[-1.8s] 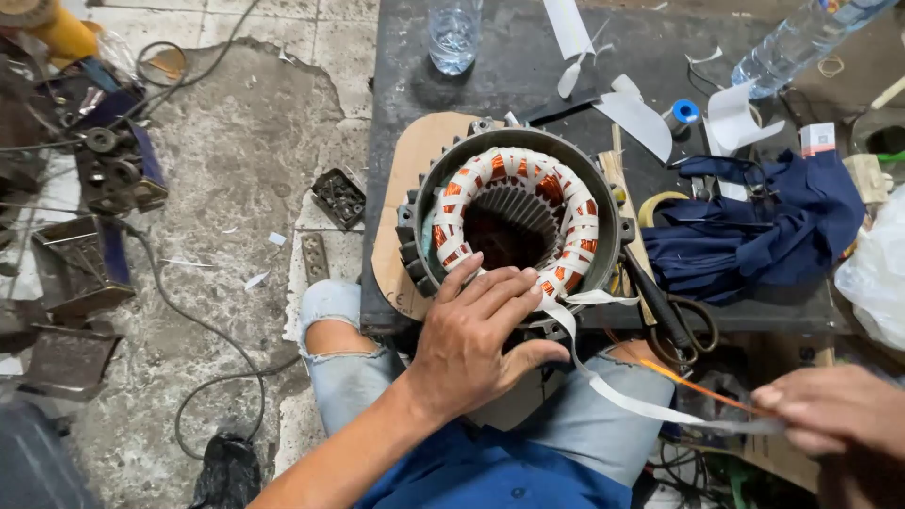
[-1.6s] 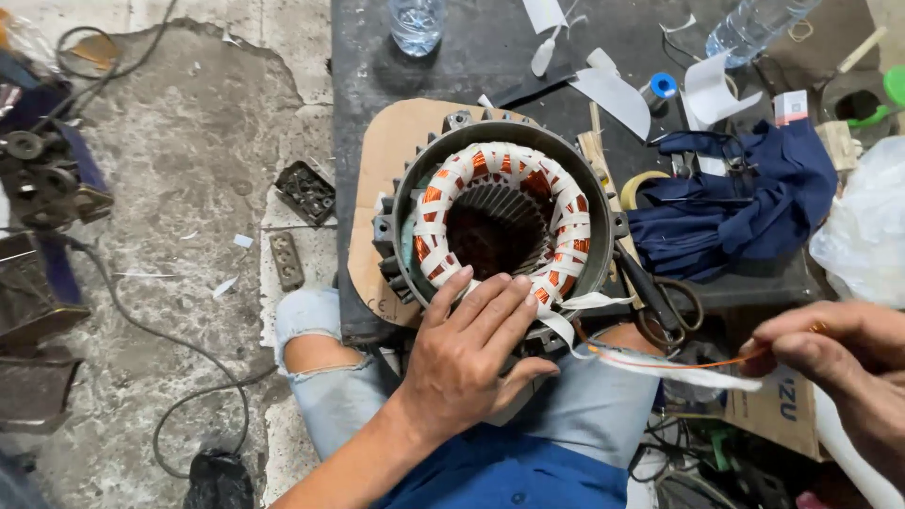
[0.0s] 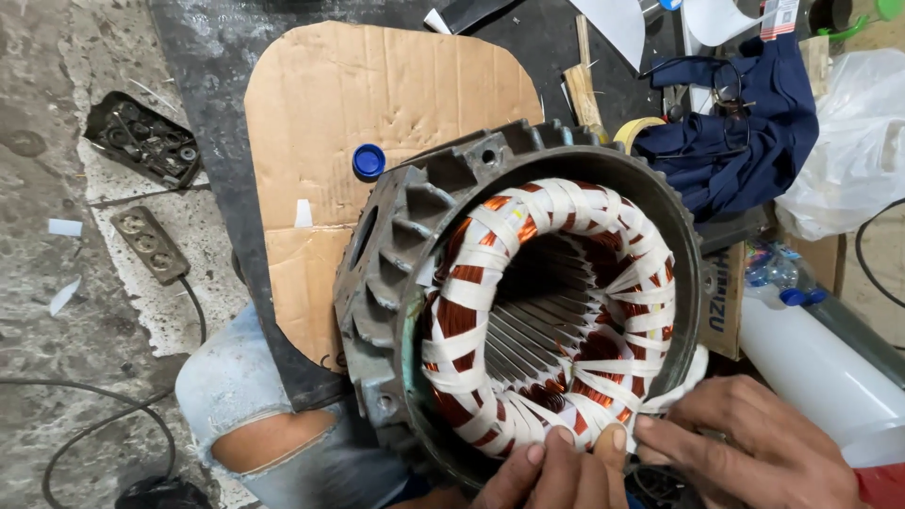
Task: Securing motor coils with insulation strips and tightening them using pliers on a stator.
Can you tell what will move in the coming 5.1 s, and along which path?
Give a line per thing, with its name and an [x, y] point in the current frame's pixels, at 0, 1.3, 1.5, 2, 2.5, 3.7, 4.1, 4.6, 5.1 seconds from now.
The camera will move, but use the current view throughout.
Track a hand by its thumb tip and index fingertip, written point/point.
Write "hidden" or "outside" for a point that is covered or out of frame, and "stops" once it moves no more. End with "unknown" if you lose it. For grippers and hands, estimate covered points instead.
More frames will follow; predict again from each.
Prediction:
motor stator with copper coils: [530, 304] [532, 289] [545, 287] [526, 284] [525, 281] [527, 285] [514, 262] [530, 308] [548, 292]
white binding tape strip: [684, 387] [655, 454] [667, 456] [667, 457] [661, 456] [637, 389] [625, 382] [633, 410] [690, 401]
left hand: [619, 438]/[606, 454] [635, 428]/[628, 425] [645, 433]/[637, 430] [647, 436]/[643, 437] [636, 429]/[635, 432] [647, 437]/[643, 438] [636, 427]/[593, 406] [694, 468]/[638, 431] [734, 356]/[674, 451]
right hand: [672, 460]/[641, 429] [561, 325]/[540, 325] [560, 321]/[540, 325] [542, 285]/[546, 295] [620, 321]/[571, 319] [619, 314]/[600, 306] [606, 320]/[602, 319] [600, 297]/[616, 294] [732, 317]/[749, 297]

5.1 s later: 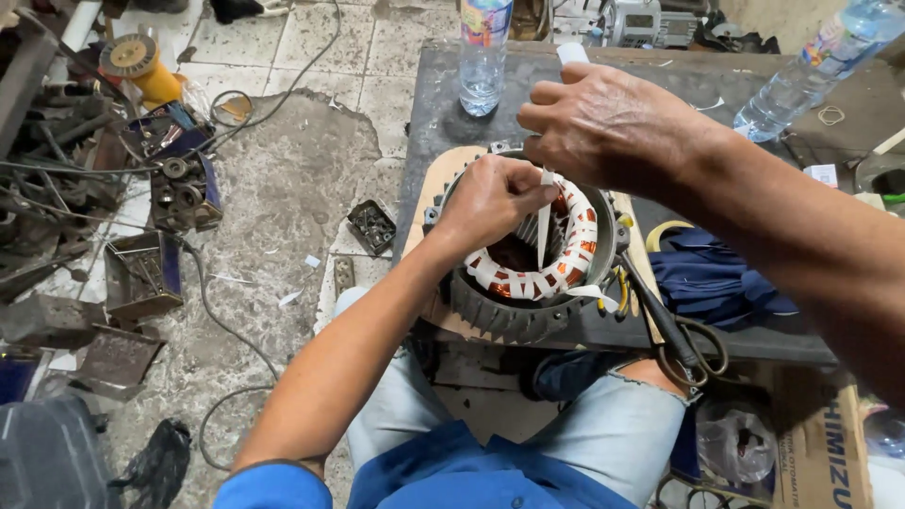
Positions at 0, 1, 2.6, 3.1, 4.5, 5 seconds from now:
white binding tape strip: [544, 219] [520, 207] [518, 199] [515, 197] [522, 191] [522, 200]
yellow-faced mallet with black handle: [653, 308] [642, 275] [720, 257] [543, 114] [650, 197] [625, 226]
flat wooden stick: [636, 262] [636, 262] [636, 262] [636, 262] [636, 262] [619, 231]
left hand: [561, 192]/[514, 208] [519, 143]/[510, 161] [512, 126]/[509, 153] [510, 125]/[502, 155] [524, 122]/[523, 145] [514, 128]/[504, 151]
right hand: [549, 162]/[561, 159] [651, 298]/[665, 294] [729, 347]/[722, 351] [673, 273]/[628, 225] [631, 279]/[646, 263] [627, 275]/[642, 268]

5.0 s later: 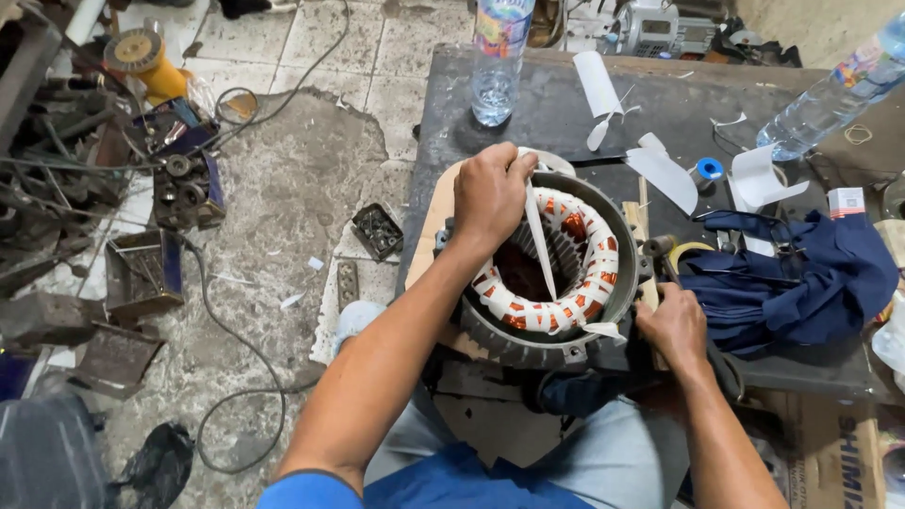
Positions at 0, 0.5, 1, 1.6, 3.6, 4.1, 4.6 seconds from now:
flat wooden stick: [646, 283] [768, 292] [619, 383] [604, 422] hidden [696, 287] [769, 276]
right hand: [641, 303]/[656, 295] [776, 285]/[767, 293] [609, 368]/[632, 355] [654, 488]/[645, 495] unknown

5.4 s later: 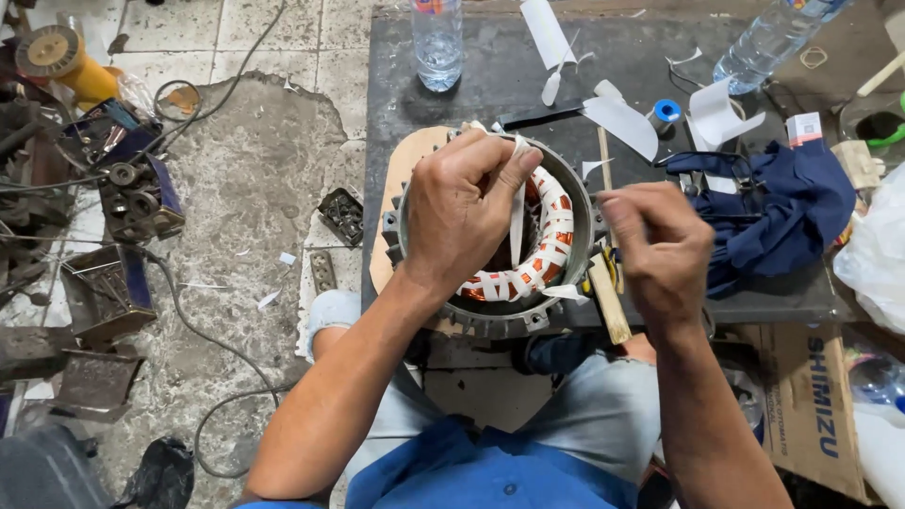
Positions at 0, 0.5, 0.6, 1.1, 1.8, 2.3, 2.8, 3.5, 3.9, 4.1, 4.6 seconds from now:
white binding tape strip: [518, 212] [513, 211] [514, 211] [498, 205] [490, 204] [488, 198] [483, 202] stops
yellow-handled long-nose pliers: [608, 264] [608, 264] [608, 264] [605, 263] [602, 260] [597, 265] [605, 259] [630, 253] [671, 282] [612, 303] [585, 300]
left hand: [533, 151]/[520, 183] [507, 270]/[512, 260] [519, 293]/[514, 268] [527, 270]/[509, 289] [533, 288]/[515, 272] [542, 290]/[516, 269] [534, 290]/[518, 271] [530, 294]/[515, 275] [515, 298]/[519, 274] [517, 297]/[517, 274] [520, 292]/[515, 277]
right hand: [605, 201]/[600, 192] [518, 257]/[508, 261] [530, 251]/[519, 256] [548, 242]/[530, 225] [601, 267]/[613, 255] [590, 272]/[593, 256] [596, 270]/[607, 254] [621, 265]/[624, 259] [666, 309]/[660, 283] [647, 305]/[623, 283] [627, 301]/[601, 275]

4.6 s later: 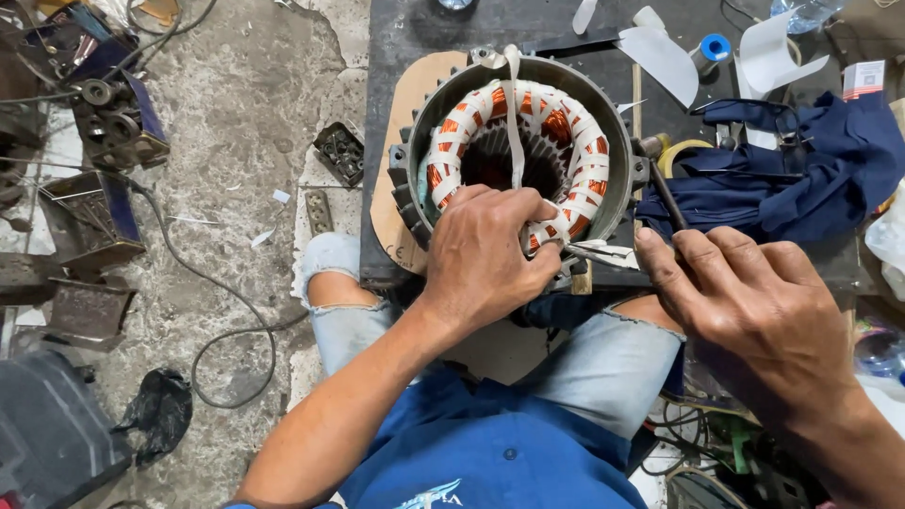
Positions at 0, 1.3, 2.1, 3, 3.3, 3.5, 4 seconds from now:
yellow-handled long-nose pliers: [625, 257] [644, 258] [623, 255] [667, 238] [632, 251] [626, 253] [636, 257]
right hand: [671, 261]/[644, 229] [674, 269]/[656, 244] [676, 263]/[647, 225] [689, 264]/[672, 216] [674, 279]/[651, 226] [672, 255]/[651, 231] [660, 284]/[644, 249]

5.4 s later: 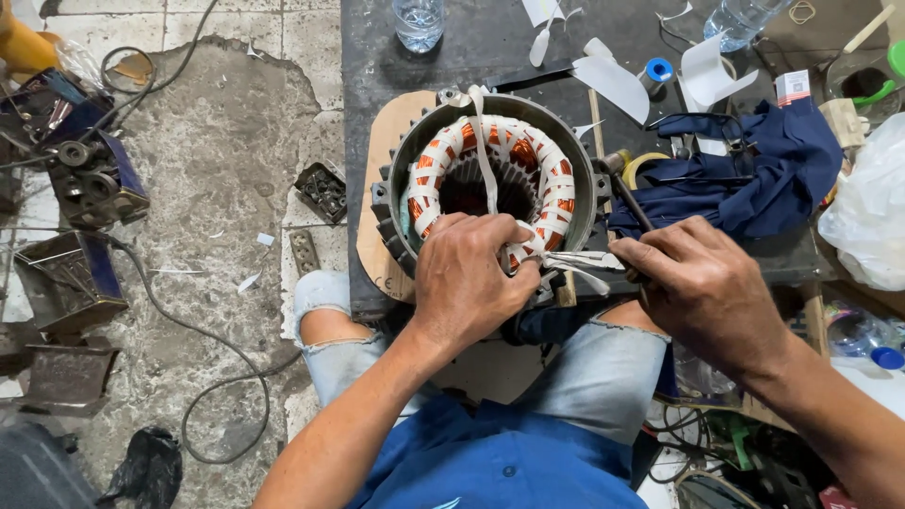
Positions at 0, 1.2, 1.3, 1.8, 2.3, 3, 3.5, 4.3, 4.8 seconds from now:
yellow-handled long-nose pliers: [604, 260] [616, 252] [610, 255] [608, 257] [611, 257] [606, 259] [590, 293] [599, 260] [571, 329]
left hand: [520, 262]/[516, 249] [519, 262]/[517, 248] [518, 263]/[514, 249] [520, 261]/[516, 249] [520, 262]/[517, 249] [518, 262]/[519, 248] [537, 253]/[519, 249] [521, 261]/[516, 248] [537, 261]/[519, 251]
right hand: [643, 265]/[614, 248] [658, 265]/[627, 226] [650, 284]/[622, 230] [653, 253]/[617, 238] [649, 279]/[623, 233] [653, 265]/[619, 237] [629, 294]/[608, 264] [636, 252]/[614, 232] [606, 322]/[586, 296]

